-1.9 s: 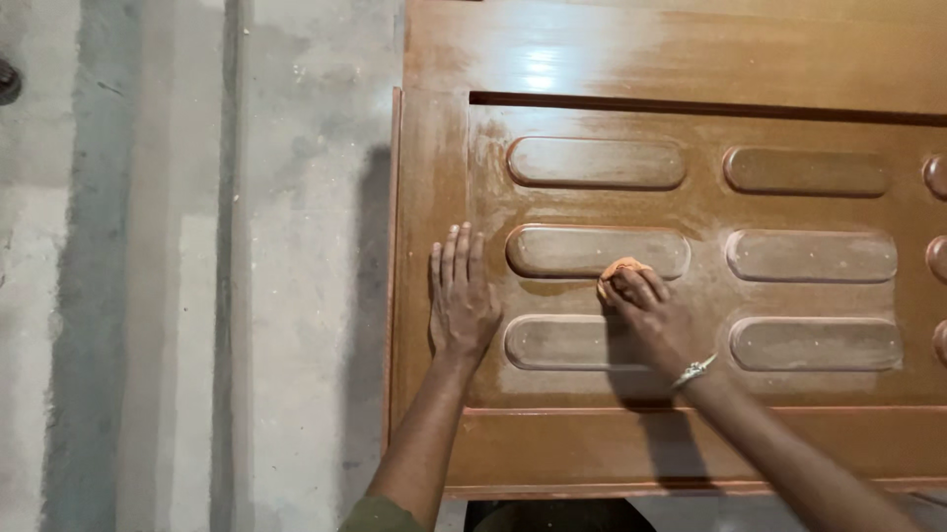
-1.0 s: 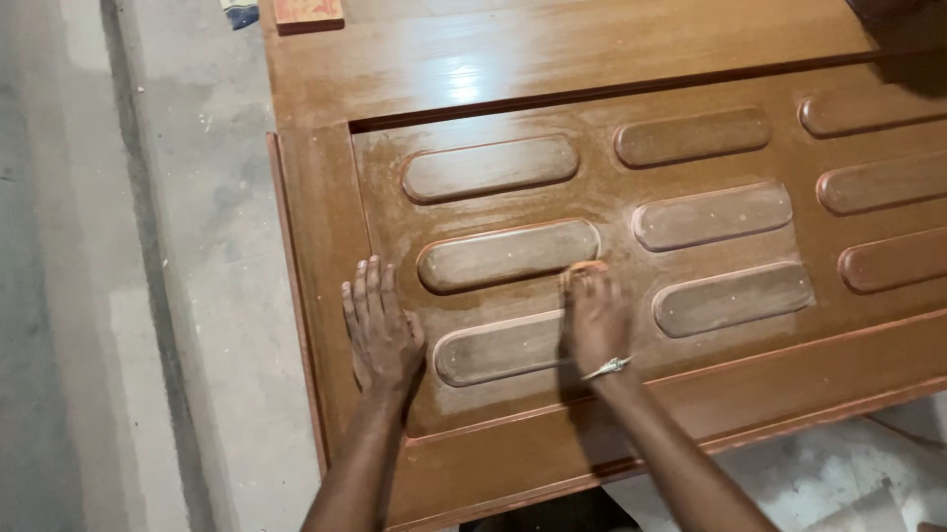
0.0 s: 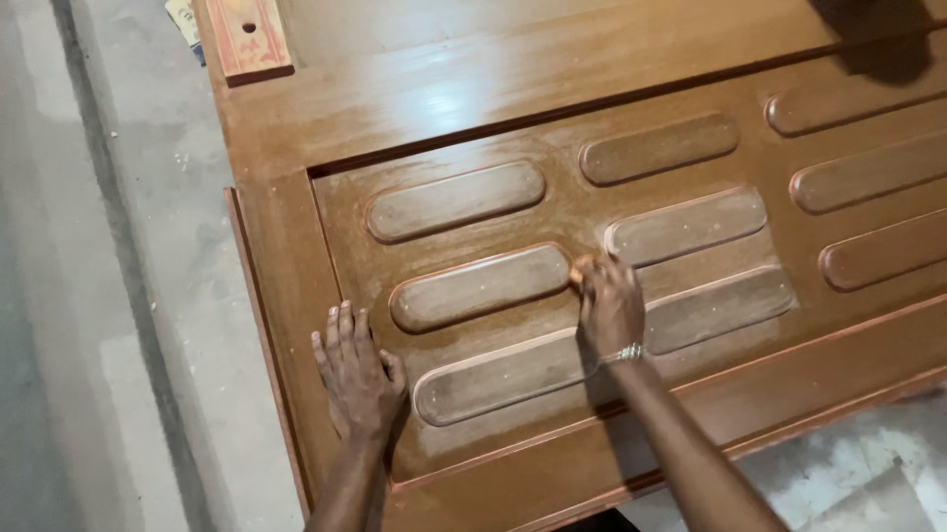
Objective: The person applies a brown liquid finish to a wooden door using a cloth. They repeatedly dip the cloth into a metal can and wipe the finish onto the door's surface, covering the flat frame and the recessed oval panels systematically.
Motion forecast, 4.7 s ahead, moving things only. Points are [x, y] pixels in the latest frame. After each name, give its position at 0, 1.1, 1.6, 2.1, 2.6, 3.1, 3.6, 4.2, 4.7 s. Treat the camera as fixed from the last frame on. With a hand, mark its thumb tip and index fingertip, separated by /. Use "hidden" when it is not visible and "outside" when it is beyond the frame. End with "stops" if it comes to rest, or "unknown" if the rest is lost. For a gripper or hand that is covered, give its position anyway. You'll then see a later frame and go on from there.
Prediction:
orange polishing cloth: [586, 272] [562, 245] [519, 228] [386, 280] [612, 290] [523, 325] [525, 329] [739, 265] [774, 277]
left hand: [382, 353]/[360, 311] [380, 349]/[353, 306] [382, 352]/[350, 309] [372, 350]/[340, 310] [380, 346]/[353, 303] [380, 348]/[358, 310] [386, 350]/[357, 310] [433, 340]/[406, 304] [653, 304]/[645, 260]
right hand: [583, 280]/[576, 268] [565, 277]/[545, 250] [525, 247]/[508, 238] [391, 321]/[369, 294] [606, 327]/[588, 294] [534, 349]/[508, 330] [541, 351]/[520, 331] [734, 280]/[721, 278] [776, 294]/[754, 278]

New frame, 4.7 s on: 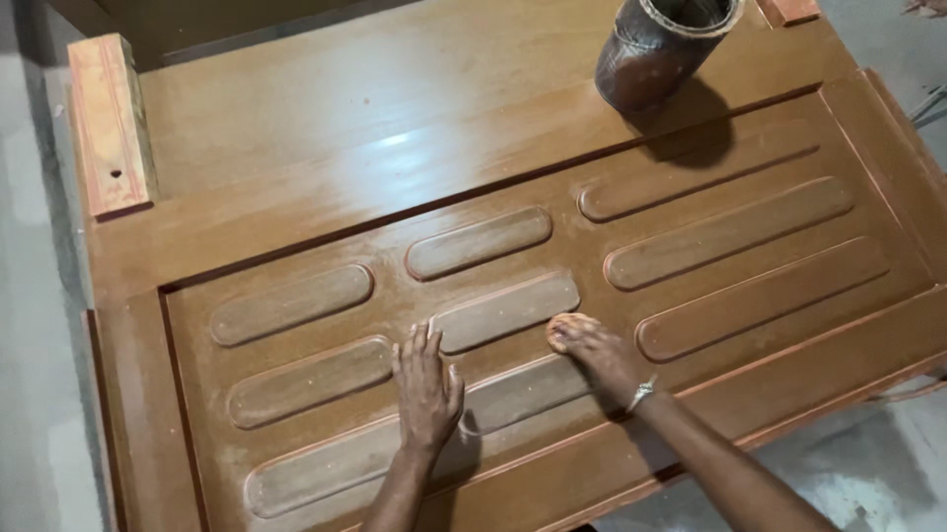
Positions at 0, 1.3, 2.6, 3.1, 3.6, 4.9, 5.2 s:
orange polishing cloth: [571, 331] [750, 32] [458, 323] [510, 290] [532, 269] [433, 310] [447, 344]
left hand: [452, 365]/[435, 327] [589, 326]/[563, 292] [416, 366]/[394, 329] [411, 365]/[386, 329] stops
right hand: [574, 348]/[555, 334] outside/[748, 6] [460, 342]/[444, 316] [503, 315]/[486, 284] [532, 289]/[515, 267] [444, 335]/[427, 311] [452, 352]/[437, 332]

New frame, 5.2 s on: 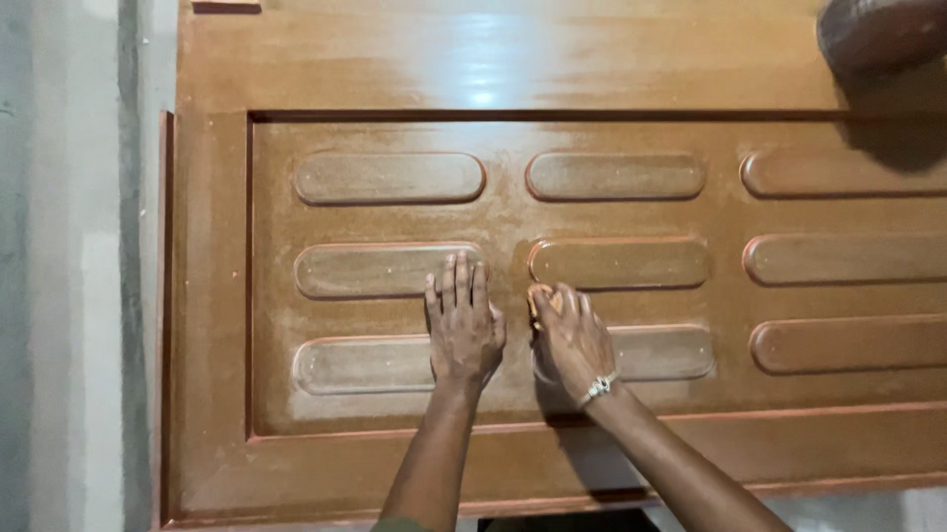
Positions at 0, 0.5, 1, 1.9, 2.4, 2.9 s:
orange polishing cloth: [542, 301] [631, 301] [558, 308] [716, 220] [551, 226] [710, 280]
left hand: [493, 311]/[478, 261] [489, 308]/[472, 260] [487, 314]/[469, 266] [484, 310]/[465, 262] [478, 313]/[458, 265] [485, 312]/[466, 263]
right hand: [545, 312]/[534, 284] [637, 319]/[628, 299] [567, 321]/[559, 303] [696, 229]/[690, 221] [557, 251]/[529, 235] [703, 314]/[709, 265]

